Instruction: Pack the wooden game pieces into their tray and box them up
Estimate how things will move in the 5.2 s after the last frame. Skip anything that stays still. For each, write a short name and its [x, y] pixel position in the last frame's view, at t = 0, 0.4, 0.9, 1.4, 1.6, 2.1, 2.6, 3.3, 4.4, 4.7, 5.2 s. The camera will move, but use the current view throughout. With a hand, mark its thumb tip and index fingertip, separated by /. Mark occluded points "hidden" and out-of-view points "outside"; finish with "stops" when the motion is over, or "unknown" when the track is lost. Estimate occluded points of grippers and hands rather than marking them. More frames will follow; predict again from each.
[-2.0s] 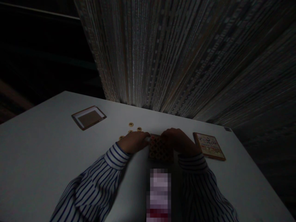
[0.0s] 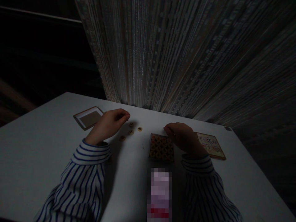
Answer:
round wooden game piece: [110, 160] [110, 160] [110, 160] [110, 160] [110, 160] [109, 160] [109, 160] [108, 161] [117, 157] [123, 154] [136, 149]
left hand: [130, 116]/[130, 117] [129, 116]/[129, 117] [128, 116]/[127, 117] [125, 119]/[126, 120] [125, 121]/[127, 121] [111, 152]/[113, 146] [110, 166]/[111, 156] [111, 162]/[112, 156] [121, 158]/[118, 157] [126, 156]/[124, 154] [140, 152]/[137, 147]
right hand: [166, 128]/[167, 132] [166, 129]/[167, 132] [166, 129]/[165, 131] [156, 127]/[154, 126] [150, 133]/[151, 134] [140, 144]/[138, 142] [135, 156]/[133, 151] [137, 158]/[134, 153] [149, 150]/[145, 145] [154, 147]/[150, 143] [163, 143]/[159, 137]

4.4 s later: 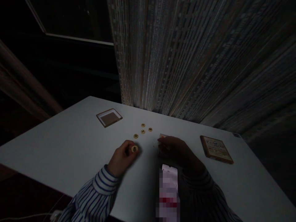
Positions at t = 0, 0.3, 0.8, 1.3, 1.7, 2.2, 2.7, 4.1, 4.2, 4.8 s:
round wooden game piece: [135, 149] [140, 147] [151, 143] [161, 133] [159, 134] hidden hidden hidden hidden hidden
left hand: [138, 150]/[135, 149] [143, 148]/[140, 147] [154, 146]/[152, 142] [167, 135]/[161, 131] [164, 136]/[159, 134] [160, 134]/[157, 135] [160, 134]/[160, 135] [158, 140]/[161, 140] stops
right hand: [161, 145]/[157, 141] [165, 143]/[162, 139] [174, 139]/[170, 135] [176, 139]/[172, 134] [175, 138]/[172, 135] [162, 137]/[159, 134] [161, 140]/[159, 137] [166, 141]/[164, 140] stops

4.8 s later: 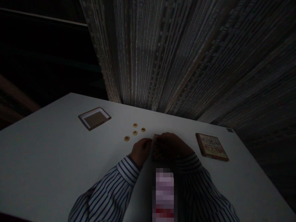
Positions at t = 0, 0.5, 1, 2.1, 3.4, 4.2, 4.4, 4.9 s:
round wooden game piece: [143, 129] [143, 129] [143, 129] [143, 129] hidden hidden [145, 127] [151, 124]
left hand: [150, 142]/[154, 142] [149, 143]/[153, 141] [149, 143]/[153, 142] [148, 137]/[149, 136] [145, 131]/[145, 129] [145, 130]/[145, 130] [146, 128]/[147, 126] [152, 126]/[152, 119]
right hand: [159, 143]/[157, 142] [159, 143]/[156, 142] [159, 143]/[156, 141] [176, 124]/[171, 121] [158, 126]/[156, 125] [159, 127]/[156, 125] [159, 128]/[157, 125] [159, 125]/[156, 126]

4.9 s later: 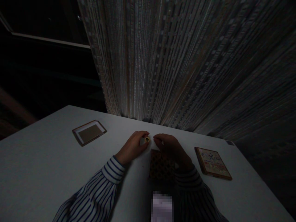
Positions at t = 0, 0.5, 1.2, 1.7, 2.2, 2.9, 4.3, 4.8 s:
round wooden game piece: [147, 139] [152, 141] [154, 140] [155, 141] [156, 141] [157, 147] hidden hidden
left hand: [148, 141]/[149, 134] [152, 145]/[154, 137] [154, 140]/[154, 139] [154, 141]/[154, 140] [153, 141]/[154, 142] [150, 144]/[150, 143] [149, 146]/[150, 144] [149, 146]/[149, 145]
right hand: [155, 140]/[153, 141] [154, 140]/[152, 140] [157, 138]/[154, 137] [155, 145]/[153, 141] [155, 144]/[154, 141] [157, 150]/[158, 147] [156, 152]/[157, 153] [157, 153]/[157, 153]

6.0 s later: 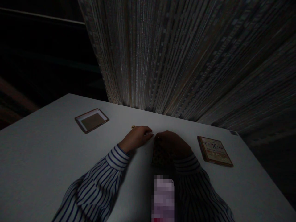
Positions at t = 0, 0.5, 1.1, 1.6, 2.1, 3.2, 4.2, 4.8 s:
round wooden game piece: hidden hidden hidden [133, 136] [133, 136] [133, 136] hidden [139, 133]
left hand: [153, 134]/[153, 134] [150, 133]/[152, 132] [143, 124]/[144, 125] [142, 122]/[142, 123] [138, 118]/[139, 119] [130, 129]/[131, 125] [135, 136]/[134, 136] [139, 135]/[140, 133]
right hand: [160, 140]/[157, 140] [162, 139]/[158, 135] [167, 132]/[165, 133] [167, 129]/[165, 130] [164, 124]/[160, 122] [153, 133]/[150, 128] [150, 138]/[148, 135] [151, 138]/[149, 134]

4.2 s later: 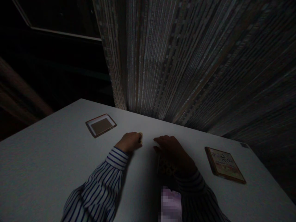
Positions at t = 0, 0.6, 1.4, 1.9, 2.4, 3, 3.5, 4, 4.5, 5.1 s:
round wooden game piece: hidden [145, 141] [157, 136] [162, 141] [162, 143] [166, 143] [166, 144] [165, 143] [166, 144] [170, 144]
left hand: [141, 144]/[140, 143] [146, 143]/[146, 141] [161, 141]/[160, 137] [166, 144]/[167, 142] [168, 146]/[164, 144] [168, 145]/[170, 145] [168, 144]/[168, 144] [168, 144]/[164, 142] [168, 144]/[164, 141] [165, 142]/[163, 140]
right hand: [156, 147]/[154, 143] [157, 147]/[155, 142] [168, 144]/[166, 137] [174, 150]/[171, 143] [173, 149]/[170, 142] [169, 148]/[167, 146] [168, 147]/[166, 143] [167, 148]/[166, 144] [166, 149]/[165, 143] [171, 147]/[170, 143]

